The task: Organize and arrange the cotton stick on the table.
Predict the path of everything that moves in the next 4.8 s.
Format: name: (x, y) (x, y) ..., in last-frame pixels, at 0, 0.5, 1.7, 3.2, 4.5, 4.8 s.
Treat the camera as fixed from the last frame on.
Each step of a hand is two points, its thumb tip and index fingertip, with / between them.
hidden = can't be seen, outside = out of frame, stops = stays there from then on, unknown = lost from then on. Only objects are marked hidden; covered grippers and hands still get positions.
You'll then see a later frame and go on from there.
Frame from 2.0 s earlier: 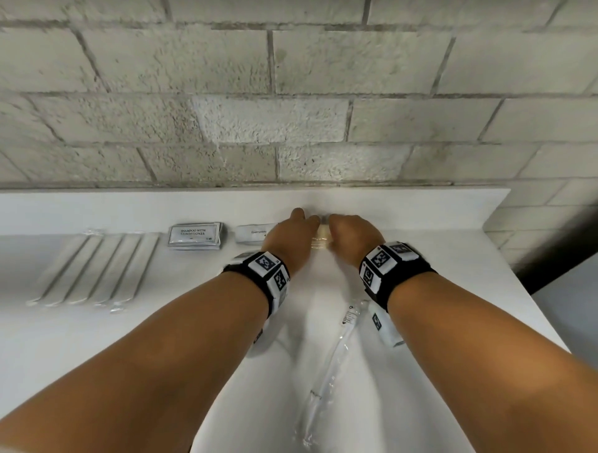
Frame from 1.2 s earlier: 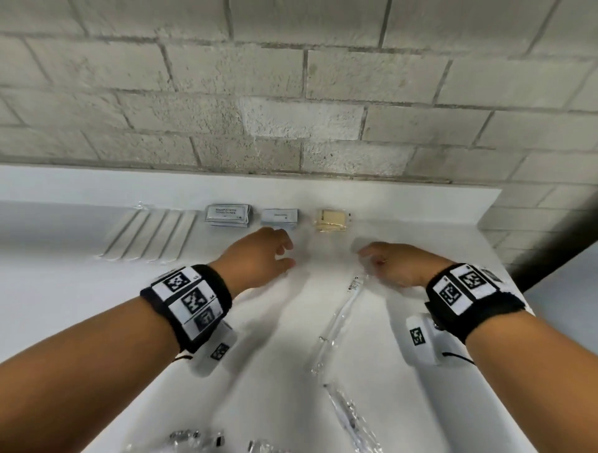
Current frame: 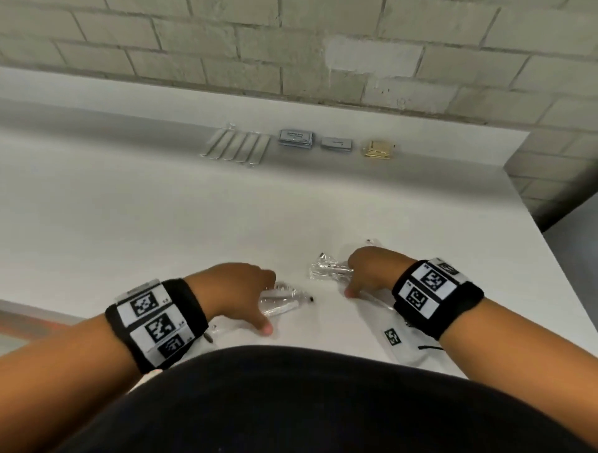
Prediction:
long clear-wrapped white stick: (341, 268) (385, 262) (478, 194) (453, 179) (473, 176) (476, 191)
long clear-wrapped white stick: (332, 272) (381, 262) (492, 189) (488, 151) (524, 130) (524, 130)
long clear-wrapped white stick: (282, 299) (306, 217) (435, 192) (402, 204) (418, 180) (428, 178)
long clear-wrapped white stick: (276, 307) (300, 223) (418, 192) (397, 209) (410, 177) (413, 166)
left hand: (274, 330)/(271, 292) (304, 236)/(295, 235) (426, 171)/(425, 170) (412, 181)/(399, 181) (420, 190)/(416, 166) (435, 192)/(434, 167)
right hand: (353, 290)/(359, 286) (387, 282)/(399, 279) (463, 180)/(469, 181) (438, 158)/(452, 154) (429, 195)/(420, 174) (492, 188)/(486, 194)

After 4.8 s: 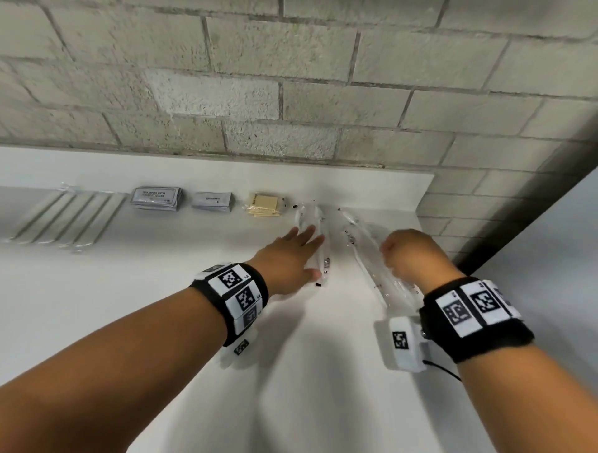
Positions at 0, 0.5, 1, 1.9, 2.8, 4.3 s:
long clear-wrapped white stick: (377, 257) (364, 235) (363, 231) (367, 230) (382, 239) (364, 225)
long clear-wrapped white stick: (368, 263) (363, 240) (344, 240) (349, 238) (358, 225) (348, 227)
long clear-wrapped white stick: (319, 245) (322, 244) (323, 245) (324, 240) (324, 225) (330, 236)
left hand: (321, 270)/(322, 231) (320, 282)/(322, 247) (323, 277)/(325, 239) (326, 284)/(329, 251) (353, 274)/(357, 237) (330, 267)/(334, 252)
right hand: (392, 256)/(387, 262) (382, 262)/(381, 255) (353, 263)/(343, 241) (361, 261)/(361, 251) (413, 260)/(412, 258) (349, 248)/(340, 241)

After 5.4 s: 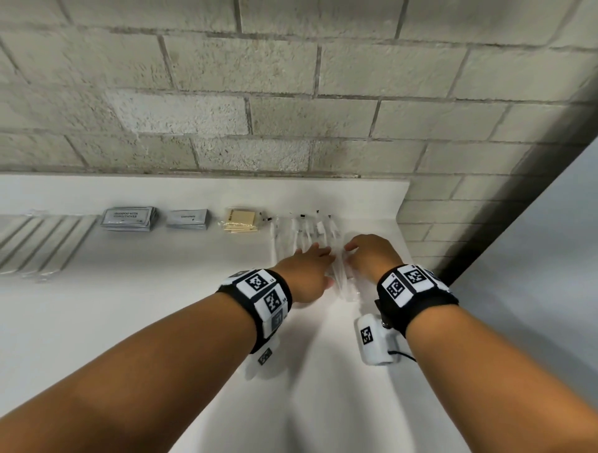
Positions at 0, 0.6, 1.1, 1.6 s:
long clear-wrapped white stick: (344, 257) (337, 239) (342, 240) (344, 247)
long clear-wrapped white stick: (324, 241) (324, 248) (329, 250) (331, 252)
long clear-wrapped white stick: (306, 241) (307, 254) stops
left hand: (332, 277)/(334, 252) (300, 292)/(291, 252) (316, 290)/(305, 252) (309, 285)/(287, 246)
right hand: (355, 254)/(345, 246) (323, 278)/(320, 250) (330, 260)/(326, 242) (349, 265)/(348, 257)

